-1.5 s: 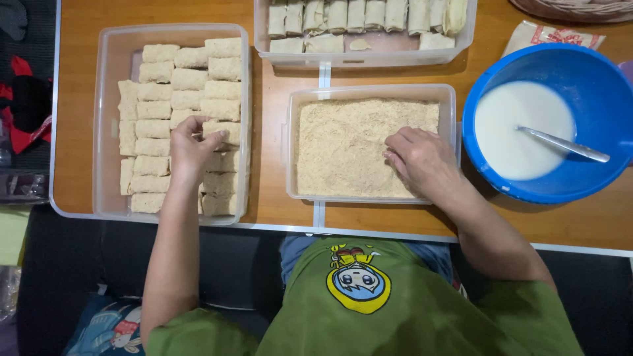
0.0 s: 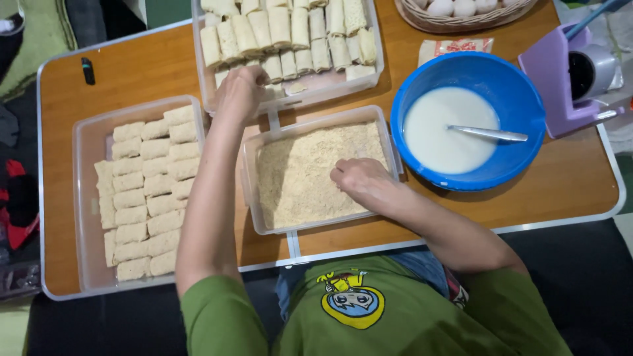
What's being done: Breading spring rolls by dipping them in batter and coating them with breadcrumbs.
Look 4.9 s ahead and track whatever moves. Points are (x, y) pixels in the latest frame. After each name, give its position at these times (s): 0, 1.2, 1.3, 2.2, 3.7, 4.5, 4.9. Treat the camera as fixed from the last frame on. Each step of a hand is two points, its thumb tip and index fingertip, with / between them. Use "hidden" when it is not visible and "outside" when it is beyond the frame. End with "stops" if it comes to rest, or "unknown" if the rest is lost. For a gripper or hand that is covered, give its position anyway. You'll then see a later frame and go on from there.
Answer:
pale uncoated spring roll: (271, 92) (269, 93) (269, 93) (350, 87) (439, 103) stops
left hand: (263, 89)/(265, 80) (260, 104)/(259, 93) (261, 101)/(257, 86) (343, 79)/(353, 73) (440, 110)/(435, 85) (438, 118)/(435, 92) (437, 116)/(433, 87)
right hand: (339, 188)/(342, 182) (343, 181)/(342, 180) (344, 182)/(342, 179) (343, 190)/(340, 186) (516, 128)/(505, 128) (506, 88)/(509, 90) (530, 124)/(528, 125)

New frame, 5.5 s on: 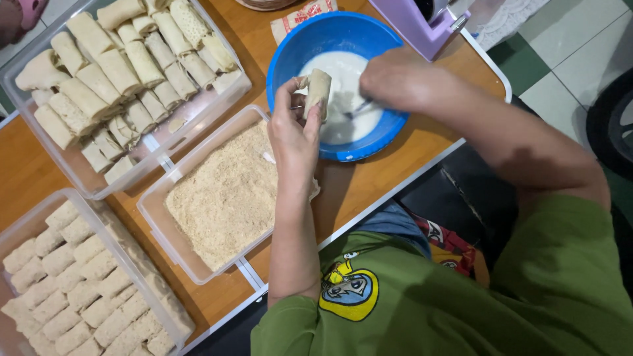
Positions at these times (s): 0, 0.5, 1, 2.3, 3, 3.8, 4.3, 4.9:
pale uncoated spring roll: (318, 94) (317, 94) (313, 94) (326, 82) (320, 82) (320, 80) (321, 78) (342, 80)
metal fork: (366, 105) (358, 102) (360, 103) (390, 91) (383, 101) (360, 47) (372, 76) (394, 82)
left hand: (319, 104)/(300, 81) (319, 103)/(299, 79) (318, 103)/(298, 79) (313, 88)/(301, 71) (309, 82)/(298, 69) (310, 81)/(302, 68) (309, 80)/(301, 69) (324, 86)/(314, 72)
right hand: (379, 89)/(375, 91) (374, 88)/(372, 90) (376, 87)/(374, 92) (405, 73)/(401, 72) (391, 87)/(388, 88) (389, 45)/(387, 45) (392, 62)/(389, 63) (424, 67)/(419, 70)

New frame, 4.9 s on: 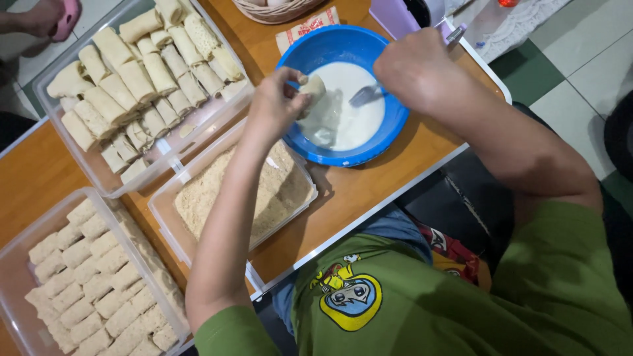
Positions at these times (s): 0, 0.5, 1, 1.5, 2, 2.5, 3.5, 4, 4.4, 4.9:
pale uncoated spring roll: (312, 89) (308, 104) (304, 121) stops
metal fork: (378, 91) (375, 80) (352, 72) (343, 79) (353, 88) (374, 115) (370, 101) (360, 107) (363, 110) (356, 115)
left hand: (309, 95)/(301, 82) (314, 109)/(314, 93) (295, 119)/(303, 96) (316, 148)/(318, 122) (290, 157)/(278, 127) (295, 160)/(285, 129) stops
right hand: (406, 77)/(402, 80) (401, 83)/(402, 80) (377, 75)/(380, 71) (363, 74)/(363, 72) (381, 77)/(374, 78) (395, 105)/(392, 102) (385, 92)/(384, 90) (375, 101)/(380, 98) (376, 105)/(382, 104) (361, 112)/(368, 108)

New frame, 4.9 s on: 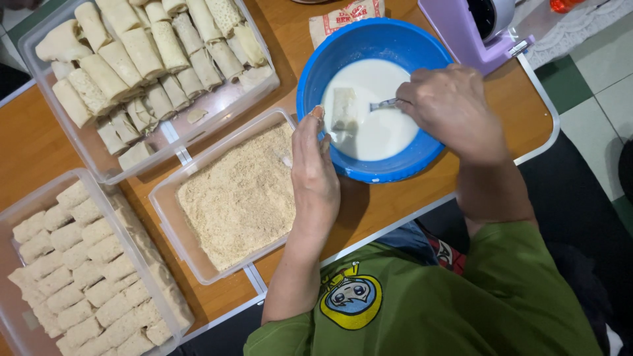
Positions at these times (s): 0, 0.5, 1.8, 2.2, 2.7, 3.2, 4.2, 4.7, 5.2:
pale uncoated spring roll: (344, 110) (336, 105) (318, 116) (319, 117) (323, 118) (325, 116) (341, 102) stops
metal fork: (392, 103) (382, 104) (389, 89) (387, 88) (390, 88) (391, 85) (409, 85) (412, 89) (387, 100)
left hand: (322, 145)/(317, 109) (322, 144)/(317, 108) (323, 145)/(316, 109) (322, 151)/(315, 106) (322, 147)/(316, 106) (324, 149)/(316, 105) (325, 132)/(321, 96) (322, 132)/(318, 90) (322, 127)/(318, 88)
right hand: (398, 101)/(406, 97) (394, 103)/(403, 100) (410, 92)/(419, 91) (407, 90)/(416, 87) (411, 89)/(417, 81) (412, 89)/(421, 83) (423, 86)/(435, 86) (423, 90)/(434, 89) (393, 99)/(401, 97)

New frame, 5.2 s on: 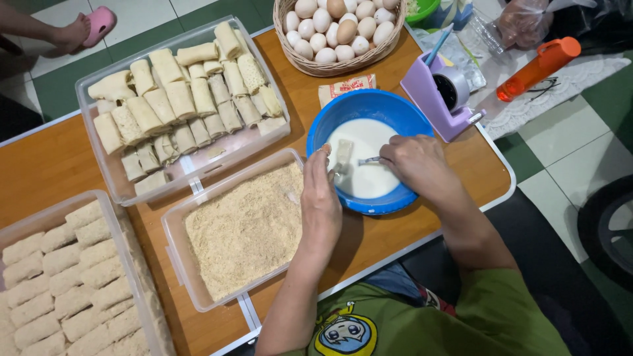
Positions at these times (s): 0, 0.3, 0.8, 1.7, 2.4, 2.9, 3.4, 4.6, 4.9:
metal fork: (376, 160) (372, 163) (374, 162) (368, 146) (379, 155) (364, 157) (364, 156) (391, 149) (385, 158)
right hand: (381, 160)/(388, 158) (379, 164)/(386, 162) (380, 165)/(389, 163) (390, 151)/(392, 152) (387, 154)/(393, 152) (373, 161)/(382, 159) (382, 155)/(382, 157) (413, 146)/(417, 150) (406, 155)/(402, 155)

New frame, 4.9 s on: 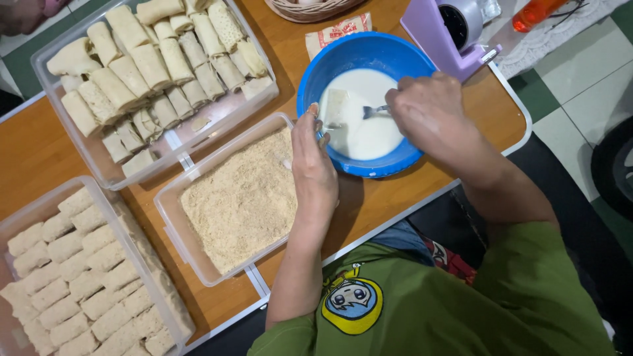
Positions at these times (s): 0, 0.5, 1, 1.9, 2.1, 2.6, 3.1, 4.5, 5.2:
pale uncoated spring roll: (334, 108) (334, 108) (337, 121) (334, 128) (336, 130) (341, 135) (347, 118) (358, 92) (338, 90)
metal fork: (382, 111) (358, 110) (360, 125) (365, 130) (368, 131) (371, 131) (372, 107) hidden hidden
left hand: (317, 143)/(313, 105) (320, 144)/(315, 105) (321, 143)/(319, 105) (320, 119)/(331, 106) (313, 130)/(327, 108) (325, 138)/(330, 118) (344, 129)/(340, 107) (347, 95)/(341, 74) (331, 93)/(325, 78)
right hand: (404, 106)/(400, 106) (372, 109)/(378, 110) (375, 126)/(381, 126) (375, 134)/(385, 132) (378, 136)/(388, 133) (381, 135)/(389, 129) (385, 110)/(394, 107) (359, 112)/(362, 91) (353, 105)/(347, 73)

